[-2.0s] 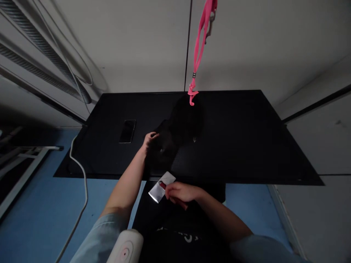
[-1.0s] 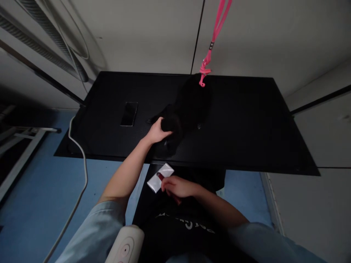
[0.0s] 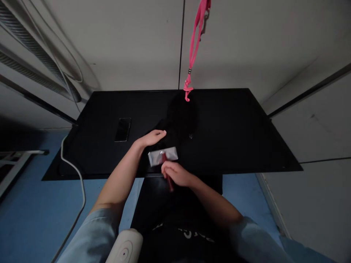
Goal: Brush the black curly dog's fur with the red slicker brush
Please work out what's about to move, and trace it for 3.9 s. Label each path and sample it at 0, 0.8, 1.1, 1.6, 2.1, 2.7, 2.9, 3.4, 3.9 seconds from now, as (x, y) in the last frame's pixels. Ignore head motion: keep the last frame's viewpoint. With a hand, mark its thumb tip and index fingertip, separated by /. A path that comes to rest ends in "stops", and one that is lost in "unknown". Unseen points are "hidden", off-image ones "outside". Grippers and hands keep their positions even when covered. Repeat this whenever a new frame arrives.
red-handled slicker brush: (164, 159) (165, 178) (166, 163) (169, 174) (164, 189) (172, 153) (163, 204) (168, 164) (176, 156)
left hand: (168, 136)/(164, 141) (166, 141)/(157, 143) (166, 142)/(161, 141) (167, 141)/(164, 139) (164, 139)/(163, 140) (165, 139)/(165, 142) (163, 139)/(163, 141) (166, 142)/(165, 142) (157, 143)/(159, 142)
right hand: (166, 179)/(162, 184) (164, 191)/(162, 197) (164, 183)/(162, 188) (170, 178)/(165, 172) (171, 186)/(166, 179) (173, 170)/(172, 167) (169, 206)/(169, 207) (169, 178)/(168, 177) (176, 167)/(176, 169)

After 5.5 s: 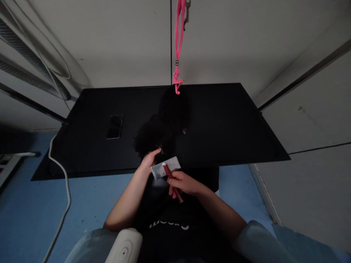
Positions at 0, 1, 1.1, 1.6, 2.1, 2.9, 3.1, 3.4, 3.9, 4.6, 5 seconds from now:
red-handled slicker brush: (167, 171) (154, 158) (161, 143) (149, 172) (156, 143) (155, 163) (169, 161) (169, 145) (183, 122) (184, 121) (169, 127)
left hand: (162, 149)/(163, 151) (148, 132)/(147, 134) (148, 133)/(147, 134) (144, 135)/(142, 134) (145, 143)/(142, 139) (148, 130)/(147, 133) (153, 128)/(155, 125) (160, 129)/(157, 125) (157, 128)/(157, 129) (160, 128)/(159, 129) (162, 129)/(160, 130)
right hand: (168, 183)/(169, 185) (155, 166)/(156, 168) (157, 159)/(158, 161) (151, 169)/(152, 172) (154, 159)/(154, 161) (155, 168)/(154, 168) (172, 172)/(172, 169) (170, 151)/(172, 147) (187, 123)/(186, 125) (186, 119)/(184, 122) (181, 116)/(180, 120)

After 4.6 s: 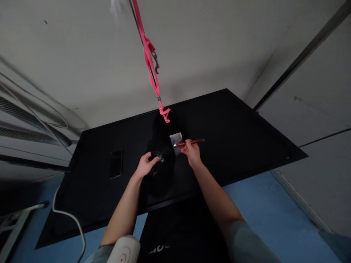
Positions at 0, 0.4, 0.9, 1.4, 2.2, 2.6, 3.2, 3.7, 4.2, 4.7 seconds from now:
red-handled slicker brush: (179, 144) (166, 155) (179, 140) (174, 156) (174, 166) (163, 177) (167, 167) (179, 156) (165, 169) (175, 155)
left hand: (158, 157)/(157, 157) (160, 158)/(158, 158) (158, 155)/(157, 157) (158, 169)/(157, 170) (151, 181)/(153, 181) (153, 183)/(154, 183) (153, 184)/(153, 184) (152, 184)/(155, 184) (155, 183)/(158, 178) (161, 183)/(162, 181)
right hand: (181, 142)/(181, 144) (175, 141)/(175, 143) (180, 138)/(180, 141) (182, 148)/(183, 152) (178, 159)/(179, 161) (172, 157)/(174, 160) (174, 155)/(176, 158) (182, 152)/(181, 157) (174, 154)/(177, 158) (174, 149)/(175, 155)

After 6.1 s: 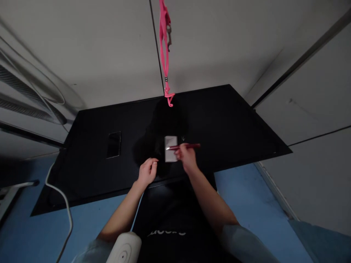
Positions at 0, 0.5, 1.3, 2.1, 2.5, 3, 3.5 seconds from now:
red-handled slicker brush: (174, 148) (182, 151) (186, 162) (183, 156) (188, 152) (158, 155) (178, 138)
left hand: (155, 163)/(158, 162) (155, 160)/(158, 160) (168, 150)/(170, 149) (165, 151)/(169, 150) (162, 153)/(162, 154) (148, 151)/(147, 156) (145, 151)/(143, 158)
right hand: (184, 142)/(182, 147) (185, 147)/(185, 149) (193, 160)/(192, 161) (190, 153)/(190, 154) (193, 146)/(193, 150) (170, 143)/(170, 145) (176, 137)/(176, 140)

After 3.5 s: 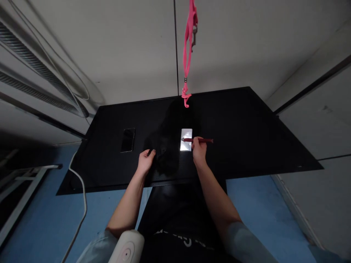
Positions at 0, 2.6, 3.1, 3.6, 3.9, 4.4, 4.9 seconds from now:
red-handled slicker brush: (189, 140) (168, 154) (177, 142) (178, 146) (183, 145) (177, 142) (176, 140)
left hand: (156, 149)/(153, 156) (152, 156)/(155, 158) (156, 154)/(156, 153) (154, 152)/(154, 152) (160, 143)/(160, 144) (164, 139)/(164, 136) (163, 136)/(162, 133)
right hand: (187, 139)/(187, 142) (177, 140)/(177, 142) (181, 136)/(181, 137) (182, 140)/(181, 142) (190, 139)/(189, 141) (190, 131)/(190, 133) (186, 128)/(185, 129)

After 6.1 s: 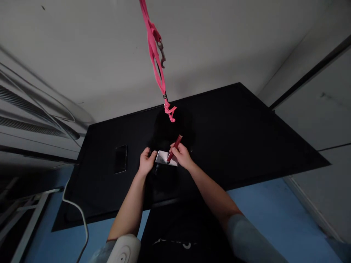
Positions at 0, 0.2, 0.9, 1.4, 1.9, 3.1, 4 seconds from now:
red-handled slicker brush: (168, 157) (180, 142) (175, 142) (171, 149) (193, 136) (175, 169) (198, 188)
left hand: (157, 152)/(155, 154) (161, 152)/(157, 151) (161, 153)/(159, 152) (160, 154)/(158, 154) (161, 161)/(162, 160) (164, 177)/(170, 174) (167, 170)/(170, 168)
right hand: (179, 142)/(178, 142) (184, 136)/(183, 136) (183, 132)/(183, 132) (181, 135)/(181, 134) (198, 132)/(198, 132) (184, 175)/(180, 172) (199, 189)/(194, 185)

